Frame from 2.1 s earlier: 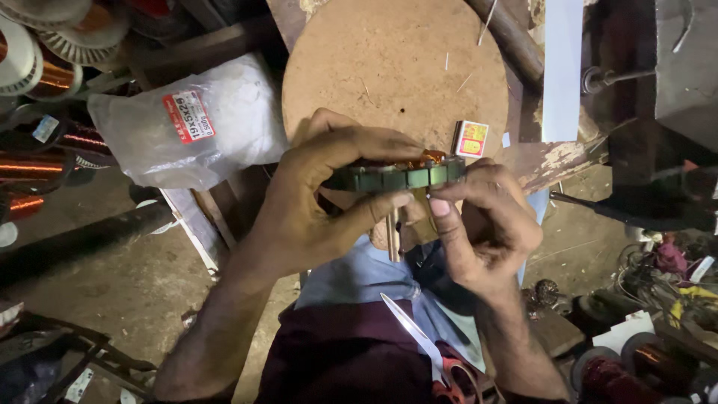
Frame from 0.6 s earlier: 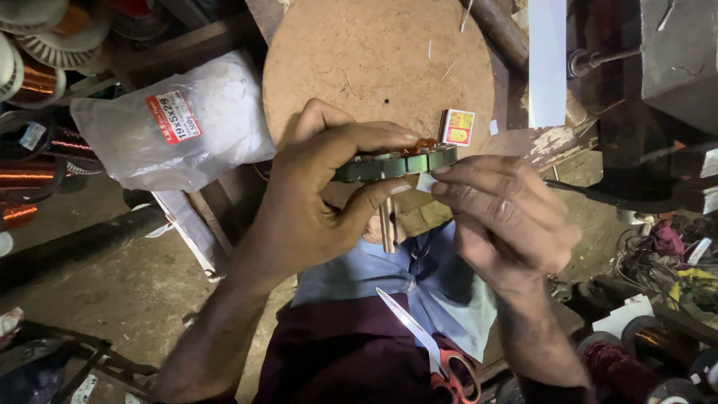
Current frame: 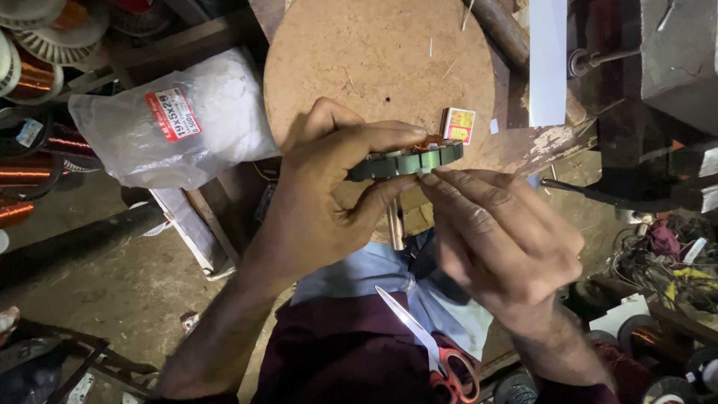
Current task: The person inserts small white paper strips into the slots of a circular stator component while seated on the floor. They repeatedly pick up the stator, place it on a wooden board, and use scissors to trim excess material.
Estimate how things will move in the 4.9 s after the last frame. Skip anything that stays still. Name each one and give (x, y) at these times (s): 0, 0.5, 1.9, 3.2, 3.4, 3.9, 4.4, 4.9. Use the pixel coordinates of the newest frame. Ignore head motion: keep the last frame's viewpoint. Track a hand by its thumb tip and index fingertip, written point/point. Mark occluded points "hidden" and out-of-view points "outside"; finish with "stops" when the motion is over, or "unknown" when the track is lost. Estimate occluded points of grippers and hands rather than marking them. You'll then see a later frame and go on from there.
copper-wound stator with shaft: (395, 166) (392, 172) (386, 173) (361, 76) stops
small white paper strip: hidden hidden hidden (455, 249) (456, 265) (493, 309) (485, 287) (517, 263)
left hand: (414, 187)/(416, 138) (402, 194)/(403, 142) (398, 211)/(393, 155) (448, 281)/(452, 234) (450, 288)/(462, 254) (478, 301)/(505, 304) (478, 294)/(479, 275) (466, 234)/(462, 233)
right hand: (442, 190)/(432, 173) (440, 187)/(443, 178) (403, 194)/(421, 172) (460, 256)/(473, 236) (462, 272)/(474, 252) (500, 298)/(506, 294) (493, 288)/(501, 282) (528, 267)/(537, 261)

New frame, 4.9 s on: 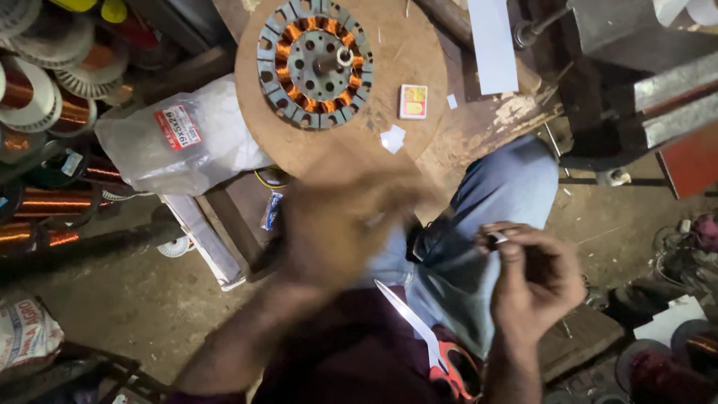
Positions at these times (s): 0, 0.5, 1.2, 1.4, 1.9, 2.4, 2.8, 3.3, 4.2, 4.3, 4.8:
copper-wound stator with shaft: (315, 65) (315, 71) (314, 138) (308, 135) (316, 138) (317, 134) (317, 132) (318, 138) (320, 158) stops
small white paper strip: (497, 237) (488, 199) (366, 160) (368, 162) (375, 156) (365, 153) (356, 146) hidden hidden hidden hidden
left hand: (420, 195)/(409, 189) (345, 67)/(315, 15) (335, 162)/(320, 128) (332, 168)/(324, 130) (340, 162)/(326, 125) (341, 161)/(329, 125) (347, 161)/(336, 119) (357, 176)/(337, 123) (347, 211)/(336, 159) (348, 214)/(338, 162) (351, 213)/(344, 162)
right hand: (508, 240)/(517, 233) (490, 198)/(497, 193) (373, 164)/(374, 149) (372, 162)/(378, 150) (382, 152)/(388, 141) (396, 149)/(379, 142) (377, 157)/(365, 144) (382, 171)/(373, 150) (362, 181)/(382, 163) (364, 179)/(381, 168) (361, 186)/(379, 162)

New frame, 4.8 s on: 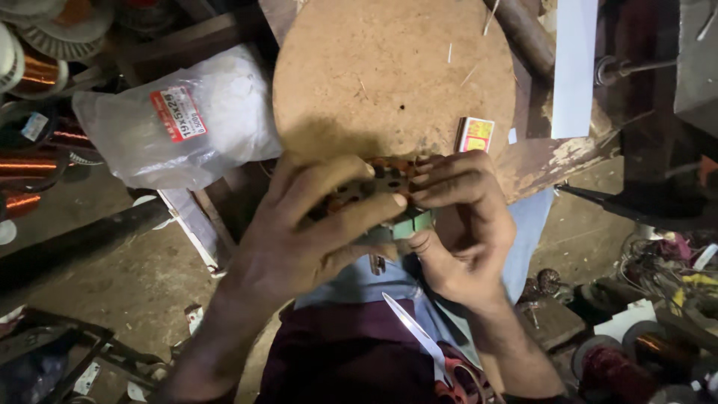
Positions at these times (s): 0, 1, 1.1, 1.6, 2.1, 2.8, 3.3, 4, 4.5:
copper-wound stator with shaft: (376, 204) (344, 92) (344, 92) (344, 92) (344, 92) (344, 92) (344, 92) (384, 184) (387, 184)
small white paper strip: hidden (454, 177) (459, 183) (464, 253) (457, 282) (456, 274) (518, 244) (515, 251) (512, 257)
left hand: (392, 252)/(397, 204) (281, 76)/(242, 25) (269, 119)/(228, 82) (451, 283)/(455, 242) (442, 275)/(453, 273) (448, 278)/(450, 267) (310, 26)/(289, 9) (396, 202)/(386, 169) (397, 215)/(382, 148)
right hand: (410, 228)/(428, 199) (463, 209)/(462, 184) (469, 208)/(465, 189) (469, 257)/(483, 238) (458, 278)/(465, 270) (466, 276)/(468, 270) (521, 247)/(534, 234) (385, 285)/(374, 268) (510, 258)/(526, 235)

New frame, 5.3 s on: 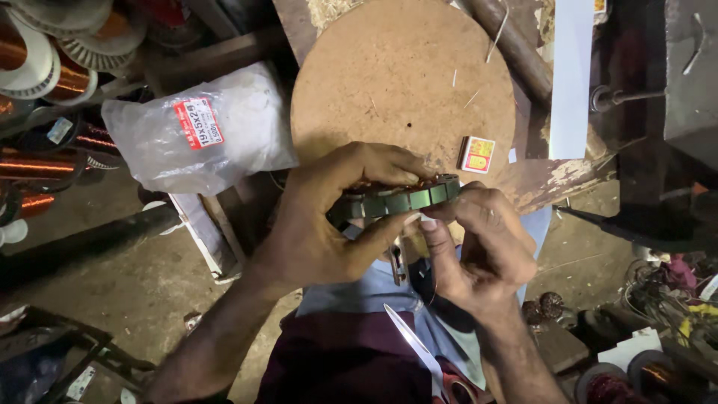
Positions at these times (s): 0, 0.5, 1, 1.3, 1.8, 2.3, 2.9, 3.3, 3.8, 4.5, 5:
copper-wound stator with shaft: (393, 201) (397, 201) (398, 202) (399, 202) (405, 203) (393, 225) (391, 233) (391, 226) (374, 123) stops
small white paper strip: (424, 217) (438, 211) (429, 214) (424, 215) hidden hidden hidden hidden hidden hidden hidden
small white paper strip: hidden hidden hidden hidden hidden hidden hidden hidden hidden (489, 257) (512, 305)
left hand: (405, 221)/(401, 186) (411, 224)/(402, 184) (414, 222)/(412, 184) (417, 224)/(414, 182) (421, 233)/(412, 182) (400, 260)/(396, 208) (402, 283)/(395, 228) (392, 260)/(415, 231) (369, 93)/(357, 64) (437, 274)/(429, 238) (497, 337)/(510, 300)
right hand: (429, 218)/(443, 205) (459, 223)/(465, 216) (457, 237)/(457, 224) (448, 226)/(444, 207) (450, 232)/(445, 213) (422, 250)/(443, 217) (417, 251)/(438, 242) (417, 254)/(436, 231) (464, 226)/(481, 198) (502, 263)/(506, 245) (506, 314)/(528, 293)

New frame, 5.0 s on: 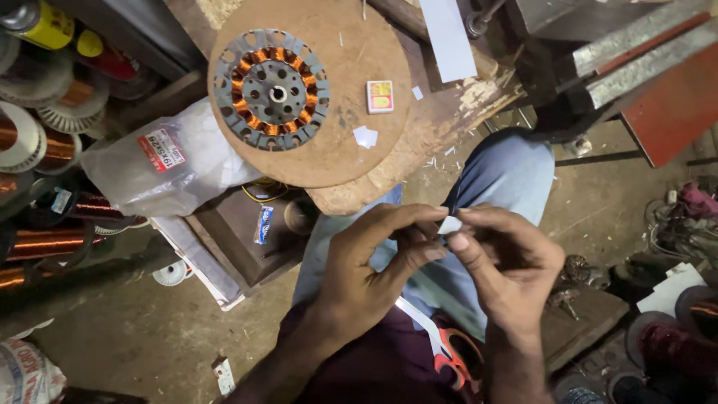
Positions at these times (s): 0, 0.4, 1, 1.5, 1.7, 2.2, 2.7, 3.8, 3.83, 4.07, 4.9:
copper-wound stator with shaft: (270, 91) (270, 91) (270, 91) (270, 91) (270, 91) (270, 91) (282, 102) (292, 175) (292, 175) (302, 168) (325, 152)
small white paper strip: (450, 224) (435, 237) (428, 238) (418, 247) (427, 222) (432, 228) (487, 179) (373, 175) (369, 175) (341, 174) (351, 154)
left hand: (437, 253)/(437, 214) (422, 241)/(421, 211) (418, 241)/(422, 226) (410, 230)/(414, 227) (413, 229)/(411, 205) (425, 217)/(420, 208) (297, 41)/(278, 28) (297, 183)/(279, 154) (296, 183)/(278, 154) (301, 176)/(282, 148) (336, 165)/(320, 122)
right hand: (454, 239)/(468, 214) (451, 244)/(466, 217) (439, 243)/(443, 228) (429, 234)/(436, 228) (432, 234)/(440, 225) (441, 223)/(443, 221) (483, 177)/(493, 174) (338, 183)/(339, 167) (338, 183)/(337, 167) (346, 174)/(344, 160) (374, 155)/(363, 145)

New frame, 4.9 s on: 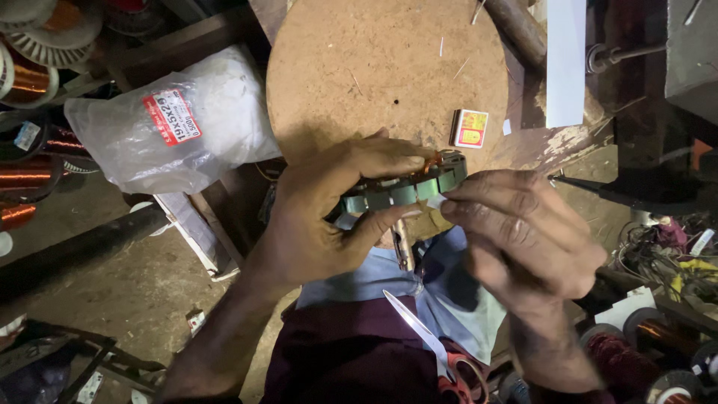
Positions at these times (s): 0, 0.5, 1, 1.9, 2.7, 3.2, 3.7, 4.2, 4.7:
copper-wound stator with shaft: (399, 189) (402, 187) (400, 197) (399, 215) (374, 121) (364, 97) stops
small white paper strip: hidden hidden hidden hidden hidden (481, 192) (480, 273) (472, 292) (473, 285)
left hand: (414, 210)/(412, 163) (419, 210)/(418, 162) (419, 226)/(413, 167) (411, 272)/(408, 210) (394, 134)/(372, 78) (342, 65)/(307, 1) (477, 297)/(483, 256) (463, 285)/(473, 288) (467, 290)/(467, 275)
right hand: (461, 207)/(455, 197) (442, 224)/(445, 198) (427, 216)/(430, 207) (429, 225)/(447, 220) (482, 180)/(495, 162) (492, 194)/(497, 187) (484, 271)/(495, 258) (477, 282)/(481, 277) (486, 282)/(487, 274)

